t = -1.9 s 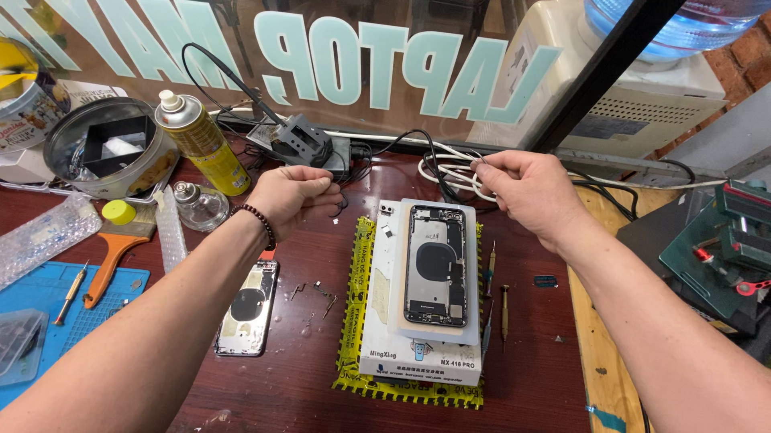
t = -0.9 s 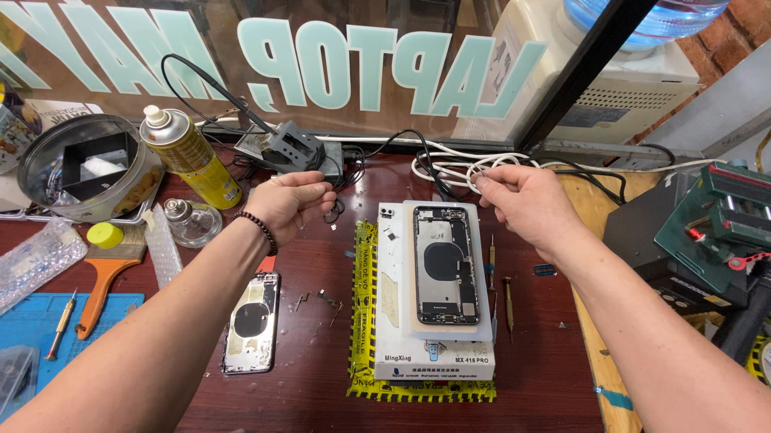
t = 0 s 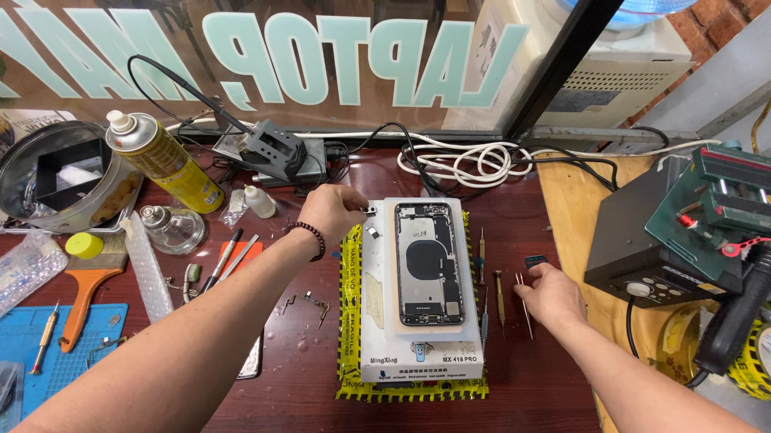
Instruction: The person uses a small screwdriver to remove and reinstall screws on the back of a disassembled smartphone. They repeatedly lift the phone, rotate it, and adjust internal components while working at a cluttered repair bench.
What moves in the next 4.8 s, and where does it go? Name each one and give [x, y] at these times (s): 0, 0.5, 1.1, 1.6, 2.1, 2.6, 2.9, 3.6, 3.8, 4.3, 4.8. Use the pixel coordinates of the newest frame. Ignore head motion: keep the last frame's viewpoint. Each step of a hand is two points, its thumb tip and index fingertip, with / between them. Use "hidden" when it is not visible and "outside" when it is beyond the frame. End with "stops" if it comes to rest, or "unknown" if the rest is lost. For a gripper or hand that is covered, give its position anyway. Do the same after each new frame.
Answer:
small silver bracket with holes: [370, 210] [382, 177] [441, 161] hidden hidden hidden hidden hidden hidden hidden hidden
left hand: [360, 218]/[364, 206] [374, 190]/[372, 181] [426, 176]/[416, 145] [420, 184]/[418, 174] [430, 201]/[431, 191] [440, 205]/[432, 201] stops
right hand: [519, 287]/[533, 273] [477, 194]/[478, 195] [452, 169]/[449, 171] [454, 208]/[458, 205] [449, 214]/[451, 211] [450, 215]/[452, 214] [450, 220]/[451, 210] stops

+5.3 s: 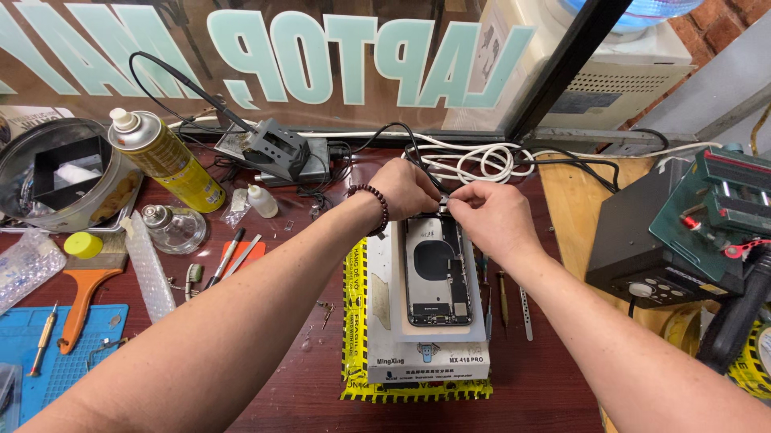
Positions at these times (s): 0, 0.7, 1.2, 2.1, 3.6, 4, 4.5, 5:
left hand: [434, 208]/[435, 199] [434, 210]/[434, 201] [435, 211]/[435, 202] [436, 210]/[435, 202] [370, 287]/[373, 282] [367, 277]/[371, 274] [361, 230]/[359, 225] [369, 228]/[370, 223]
right hand: [453, 205]/[454, 199] [449, 208]/[450, 200] [449, 208]/[450, 200] [449, 207]/[449, 208] [438, 202]/[444, 204] [444, 199]/[447, 200] [447, 199]/[449, 198] [460, 194]/[457, 194]

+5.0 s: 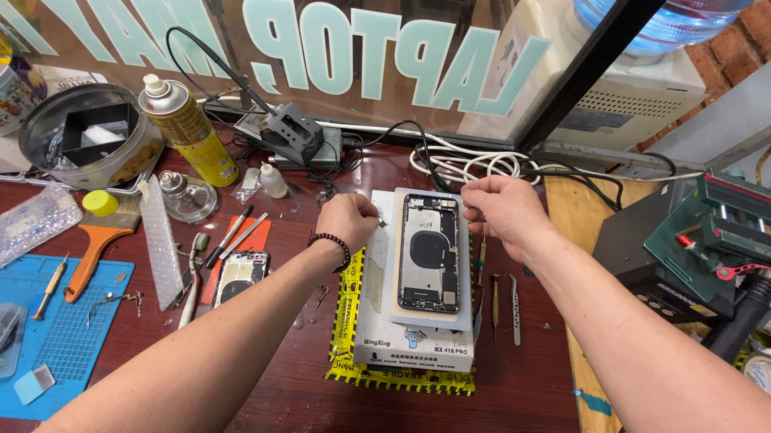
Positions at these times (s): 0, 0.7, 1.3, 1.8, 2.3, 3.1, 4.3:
small black phone component: [382, 223] [407, 194] [460, 156] [452, 175] [443, 187] [439, 196] hidden
left hand: [372, 220]/[374, 215] [393, 188]/[391, 188] [447, 152]/[445, 141] [441, 181]/[441, 167] [435, 186]/[433, 172] [429, 194]/[426, 183] [438, 206]/[430, 187]
right hand: [463, 195]/[460, 194] [426, 199]/[429, 187] [474, 161]/[470, 156] [466, 187]/[456, 174] [454, 194]/[453, 187] [449, 207]/[448, 201] [449, 202]/[451, 203]

